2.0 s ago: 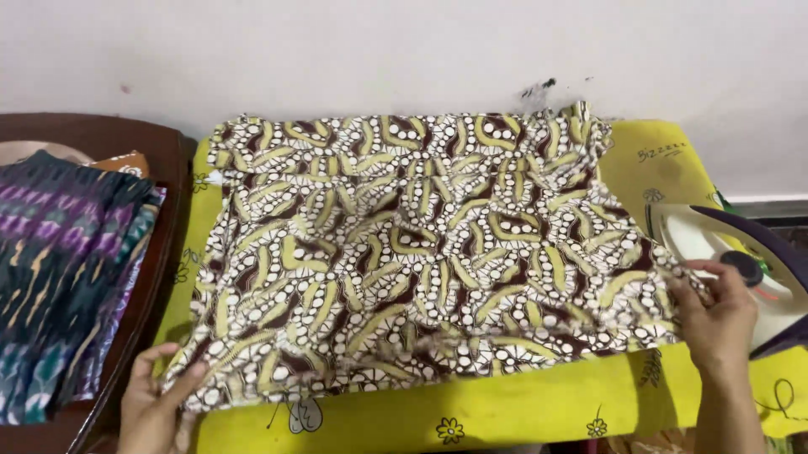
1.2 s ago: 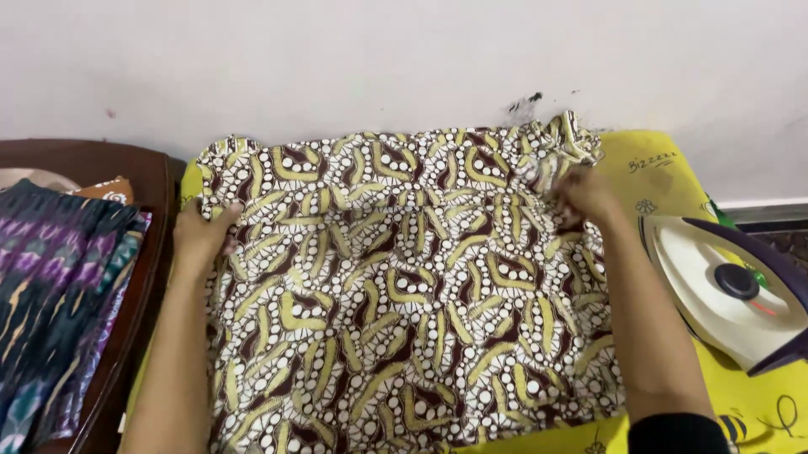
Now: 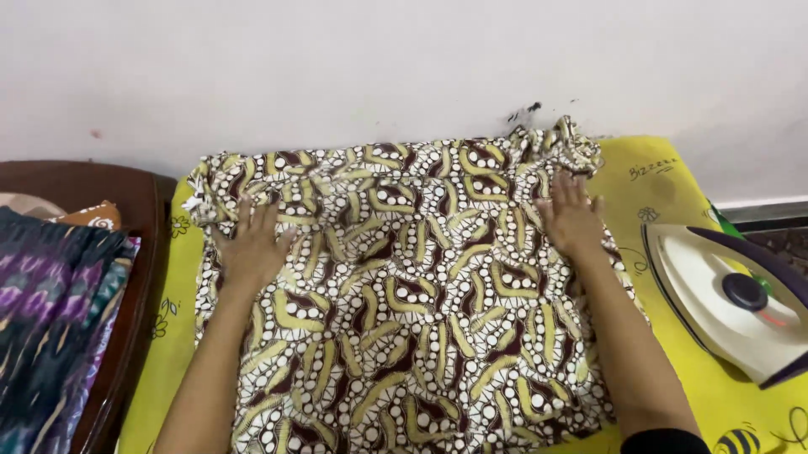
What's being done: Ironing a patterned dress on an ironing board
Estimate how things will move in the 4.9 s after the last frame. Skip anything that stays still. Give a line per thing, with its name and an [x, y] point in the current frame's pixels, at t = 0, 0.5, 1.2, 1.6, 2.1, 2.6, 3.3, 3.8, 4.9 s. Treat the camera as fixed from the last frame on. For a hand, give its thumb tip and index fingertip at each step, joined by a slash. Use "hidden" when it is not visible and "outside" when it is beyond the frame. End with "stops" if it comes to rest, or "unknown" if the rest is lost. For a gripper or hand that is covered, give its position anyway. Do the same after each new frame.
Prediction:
yellow and brown patterned dress: [410, 296] [407, 299] [398, 298] [398, 302] [397, 298] [395, 292] [404, 296] [393, 289] [397, 289]
white and purple iron: [735, 300] [735, 300] [735, 300] [726, 301] [603, 224] [660, 425] [602, 227] [602, 227] [635, 394]
left hand: [296, 227]/[278, 207] [204, 411]/[166, 392] outside [226, 362]/[184, 335] [225, 346]/[186, 325] [223, 351]/[191, 331] [299, 319]/[295, 283] [601, 391]/[610, 352] [441, 416]/[452, 338]
right hand: [535, 197]/[555, 174] [654, 356]/[671, 346] [700, 337]/[714, 330] [719, 266]/[748, 260] [603, 182]/[612, 165] [663, 407]/[661, 358] [648, 275]/[651, 282] [655, 338]/[670, 347] [595, 369]/[627, 361]

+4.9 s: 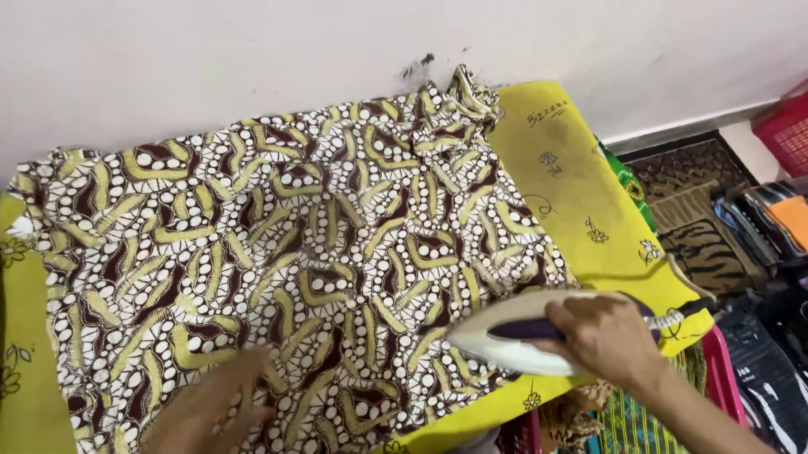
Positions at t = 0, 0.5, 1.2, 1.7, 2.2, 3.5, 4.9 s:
yellow and brown patterned dress: [303, 277] [309, 279] [314, 280] [313, 282] [294, 297] [294, 297] [298, 285]
white and purple iron: [549, 332] [491, 183] [331, 400] [464, 348] [394, 242] [433, 249] [145, 241]
right hand: [514, 316]/[542, 301] [472, 179]/[498, 157] [280, 409]/[350, 404] [444, 347]/[465, 333] [382, 224]/[389, 215] [407, 241]/[421, 224] [52, 242]/[111, 201]

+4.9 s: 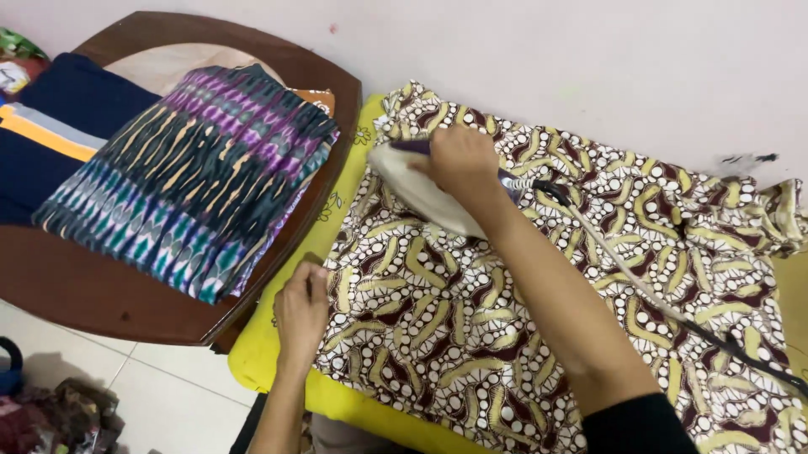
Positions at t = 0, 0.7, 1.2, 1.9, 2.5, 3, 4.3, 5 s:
yellow and brown patterned dress: [537, 290] [527, 262] [504, 247] [522, 266] [519, 279] [515, 293] [518, 274] [520, 280]
white and purple iron: [439, 187] [488, 300] [488, 300] [491, 300] [408, 181] [404, 206] [349, 334] [460, 306]
left hand: [324, 276]/[331, 282] [313, 314]/[309, 328] [315, 326]/[305, 343] [289, 328]/[278, 343] [286, 326]/[280, 344] [279, 326]/[280, 346] [274, 343]/[253, 339] [363, 325]/[320, 283]
right hand: [400, 159]/[442, 148] [373, 142]/[373, 149] [386, 132]/[372, 142] [445, 286]/[435, 244] [383, 130]/[366, 124] [382, 165]/[366, 152] [295, 337]/[279, 325] [434, 284]/[446, 263]

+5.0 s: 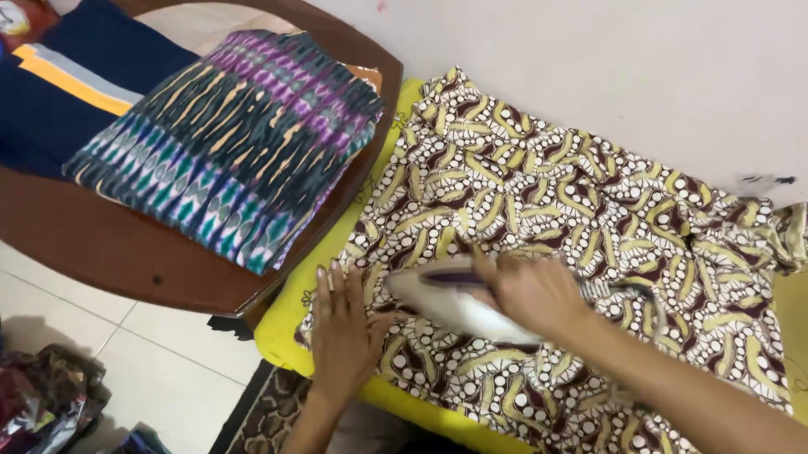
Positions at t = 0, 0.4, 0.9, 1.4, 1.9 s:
white and purple iron: [480, 300] [453, 191] [457, 266] outside [558, 340]
left hand: [392, 312]/[351, 266] [382, 308]/[341, 264] [370, 312]/[329, 263] [381, 309]/[342, 261] [381, 304]/[335, 264]
right hand: [472, 277]/[482, 257] [438, 165]/[447, 158] [453, 250]/[466, 248] outside [591, 320]/[589, 308]

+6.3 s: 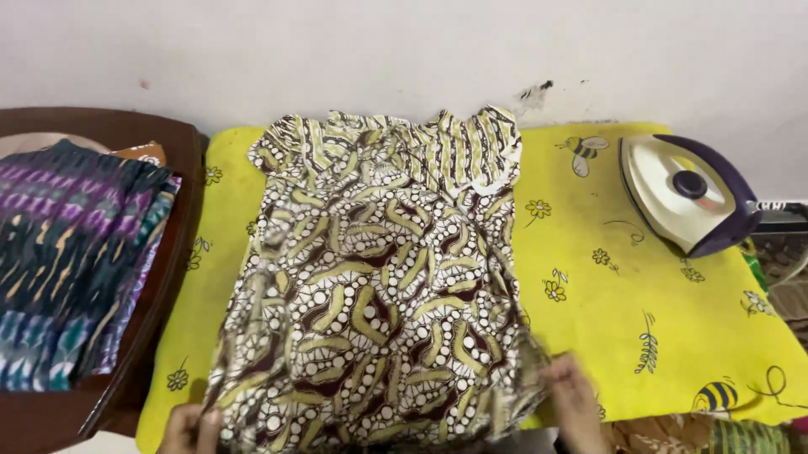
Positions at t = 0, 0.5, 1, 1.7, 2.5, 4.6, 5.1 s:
yellow and brown patterned dress: [379, 290] [430, 298] [426, 323] [431, 276] [420, 278] [416, 299] [421, 312]
right hand: [548, 374]/[553, 384] [687, 390]/[667, 377] [597, 348]/[594, 329] [612, 114]/[626, 91] [465, 134]/[471, 133] [621, 399]/[611, 397] [736, 432]/[725, 437]

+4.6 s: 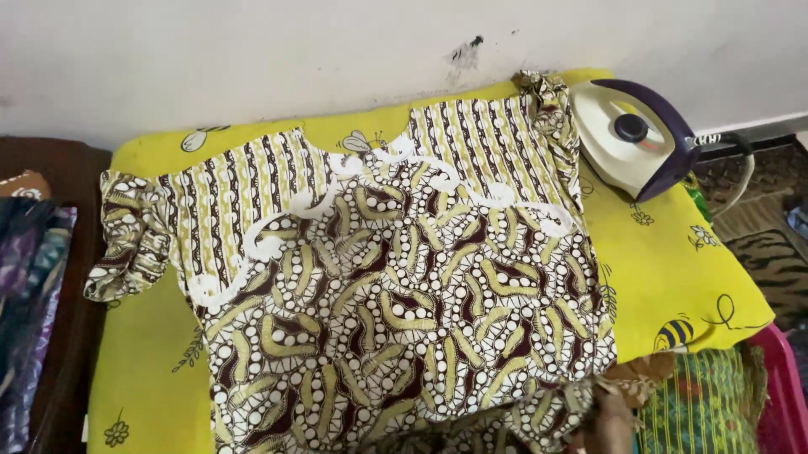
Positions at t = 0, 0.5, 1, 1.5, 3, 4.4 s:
white and purple iron: [629, 136] [629, 136] [629, 136] [629, 136] [629, 136] [502, 130]
right hand: [601, 388]/[591, 385] [706, 419]/[696, 423] [607, 275]/[613, 280] [500, 246]/[507, 222] [527, 234]/[549, 195] [459, 116]/[505, 105]

